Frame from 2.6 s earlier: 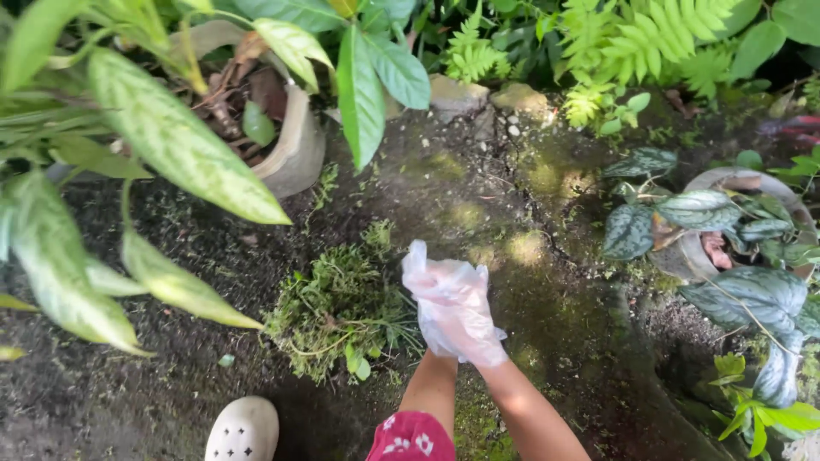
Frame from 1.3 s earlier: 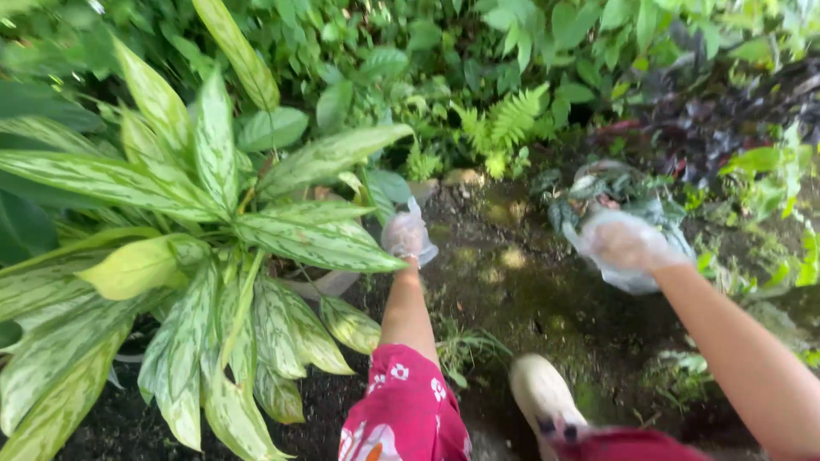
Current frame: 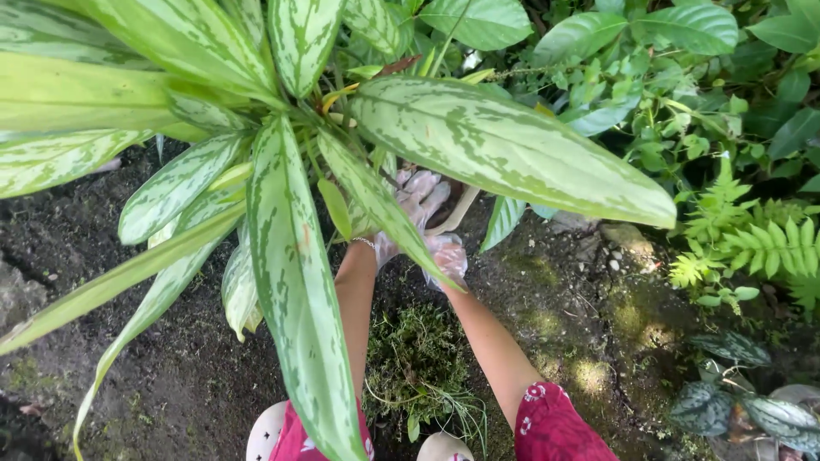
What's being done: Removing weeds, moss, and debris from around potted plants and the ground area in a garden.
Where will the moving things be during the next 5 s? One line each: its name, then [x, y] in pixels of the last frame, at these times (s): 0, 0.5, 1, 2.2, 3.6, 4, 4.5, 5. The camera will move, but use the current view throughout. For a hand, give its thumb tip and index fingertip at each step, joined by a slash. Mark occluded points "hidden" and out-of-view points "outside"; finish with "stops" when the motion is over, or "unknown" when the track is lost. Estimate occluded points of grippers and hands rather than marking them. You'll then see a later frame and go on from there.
left hand: [424, 212]/[411, 157] [359, 256]/[350, 209] [312, 265]/[305, 218] [302, 241]/[305, 202] [405, 95]/[419, 65] [388, 89]/[400, 66] [401, 102]/[405, 82] [445, 130]/[455, 99]
right hand: [424, 244]/[425, 247] [435, 290]/[437, 296] [437, 240]/[437, 244] [465, 210]/[462, 209] [444, 167]/[445, 134] [398, 166]/[415, 130] [404, 182]/[418, 155] [438, 249]/[444, 234]

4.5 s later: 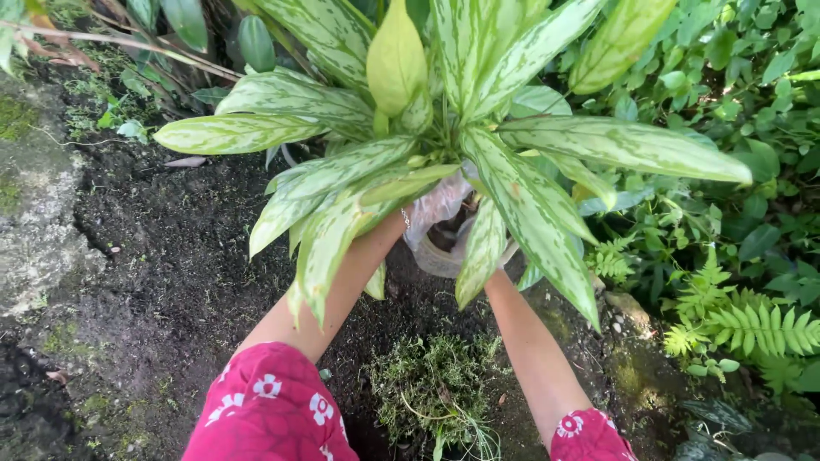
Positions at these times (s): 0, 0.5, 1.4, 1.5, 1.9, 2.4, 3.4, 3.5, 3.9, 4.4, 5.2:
left hand: [453, 180]/[460, 165] [503, 202]/[512, 181] [466, 189]/[479, 178] [473, 200]/[484, 184] [467, 198]/[478, 186] [487, 187]/[508, 170] [446, 210]/[459, 186] [443, 213]/[455, 188] [448, 200]/[456, 185] [437, 194]/[449, 194] [474, 168]/[480, 176]
right hand: [461, 238]/[471, 220] [484, 296]/[486, 286] [485, 265]/[501, 278] [482, 268]/[497, 281] [477, 291]/[485, 304] [430, 290]/[429, 284] [484, 256]/[482, 240] [453, 239]/[458, 231] [478, 232]/[476, 225] [477, 250]/[477, 238] [488, 264]/[474, 254]

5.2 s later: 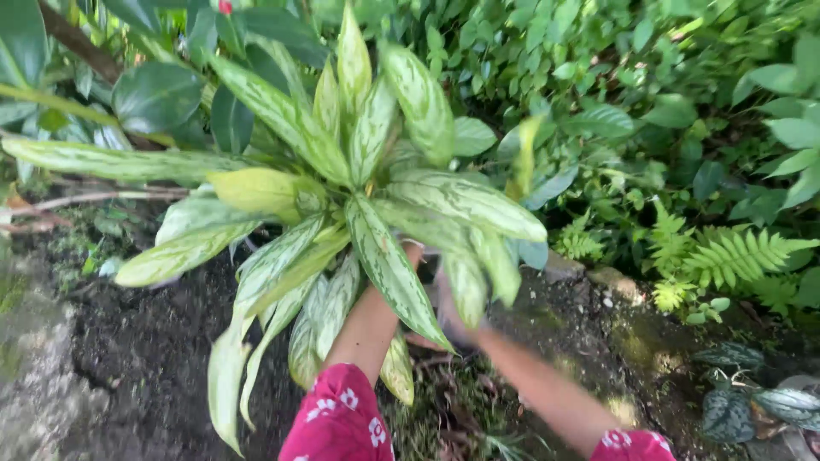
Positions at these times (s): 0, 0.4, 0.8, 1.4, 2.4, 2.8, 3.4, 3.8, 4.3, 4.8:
small gray pot with silver-leaved plant: [784, 412] [784, 412] [784, 412] [784, 412] outside [744, 418] [535, 291] stops
left hand: [405, 217]/[417, 219] [400, 236]/[402, 245] [404, 278]/[391, 294] [426, 345]/[439, 317] [588, 430]/[587, 387] [527, 385]/[529, 363] [507, 376]/[505, 361] [522, 351]/[480, 324] [494, 331]/[479, 325] [489, 301]/[477, 293]
right hand: [453, 295]/[440, 290] [443, 434]/[441, 440] outside [600, 397]/[594, 392] outside [730, 445]/[735, 434] [547, 337]/[538, 336] [535, 326]/[547, 334] [523, 333]/[540, 330] [509, 439]/[494, 430]

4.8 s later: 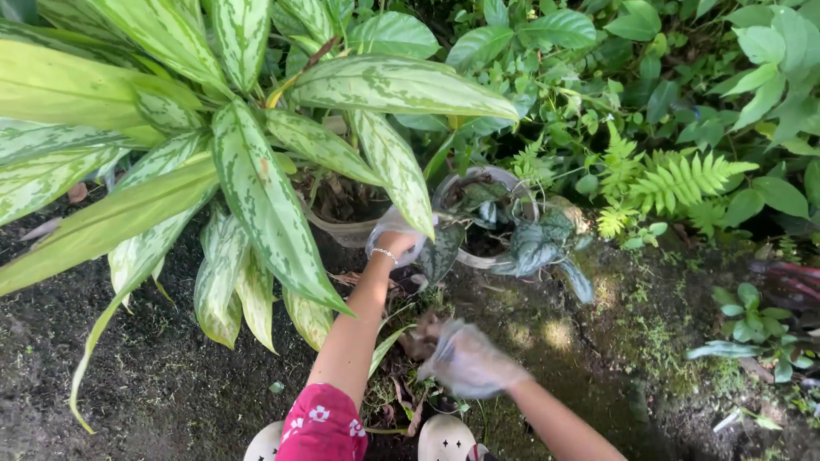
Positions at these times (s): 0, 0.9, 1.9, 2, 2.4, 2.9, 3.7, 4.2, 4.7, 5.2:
vine piece with dark patterned leaves: hidden [488, 301] [507, 331] [518, 330] [535, 296] [524, 314] [508, 340] [510, 366] [510, 363] [510, 359]
left hand: [437, 220]/[425, 211] [463, 276]/[462, 268] [489, 296]/[485, 299] [500, 295]/[492, 297] [499, 252]/[508, 238] [497, 245]/[505, 245] [509, 267]/[512, 267] [502, 228]/[490, 247] [497, 240]/[493, 243] [487, 224]/[479, 228]
right hand: [448, 360]/[433, 351] [520, 261]/[520, 259] [489, 258]/[504, 295] [501, 256]/[514, 285] [518, 259]/[514, 264] [507, 250]/[507, 251] [519, 283]/[517, 288] [501, 291]/[498, 296] [491, 310]/[493, 295] [581, 336]/[569, 364]

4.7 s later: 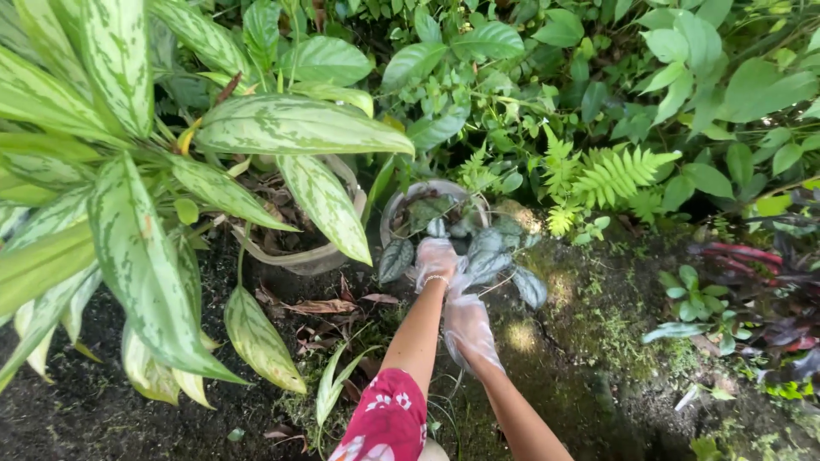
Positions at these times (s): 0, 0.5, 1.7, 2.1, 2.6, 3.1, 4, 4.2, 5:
green sprig with long thin stem: hidden hidden [608, 380] [520, 428] [523, 429] [523, 429] hidden hidden hidden
left hand: [448, 246]/[445, 249] [433, 233]/[426, 237] [471, 277]/[451, 235] [442, 279]/[438, 237] [426, 255]/[386, 217] [360, 298]/[342, 286] [410, 266]/[406, 243] [407, 270]/[409, 250] [425, 279]/[429, 267]
right hand: [449, 317]/[449, 301] [529, 333]/[524, 361] [521, 325]/[508, 340] [444, 419]/[470, 438] [476, 210]/[474, 183] [437, 397]/[408, 378] [424, 193]/[420, 189] [456, 183]/[453, 176] [399, 195]/[416, 186]

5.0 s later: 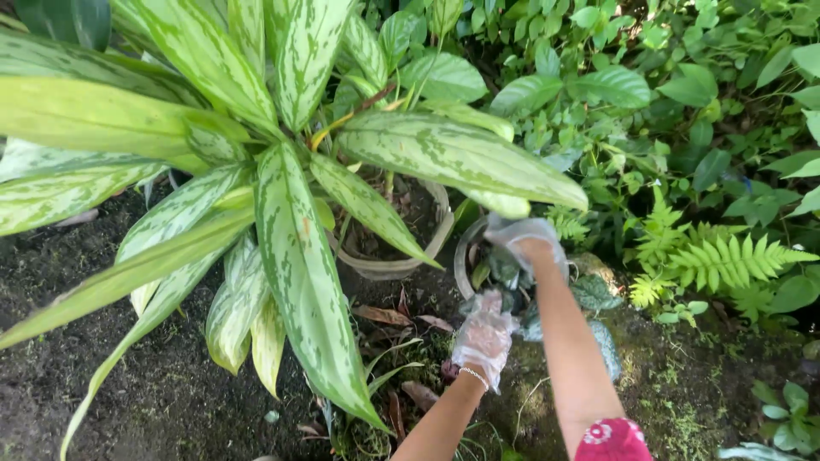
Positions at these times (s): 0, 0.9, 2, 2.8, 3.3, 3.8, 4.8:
left hand: [497, 325]/[503, 313] [504, 331]/[510, 315] [531, 325]/[553, 284] [493, 327]/[528, 304] [494, 314]/[513, 313] [497, 315]/[500, 313] [491, 317]/[503, 312]
right hand: [494, 234]/[511, 228] [509, 237]/[510, 224] [570, 324]/[544, 312] [541, 321]/[536, 318] [546, 279]/[538, 262] [525, 264]/[522, 248] [522, 293]/[532, 279]

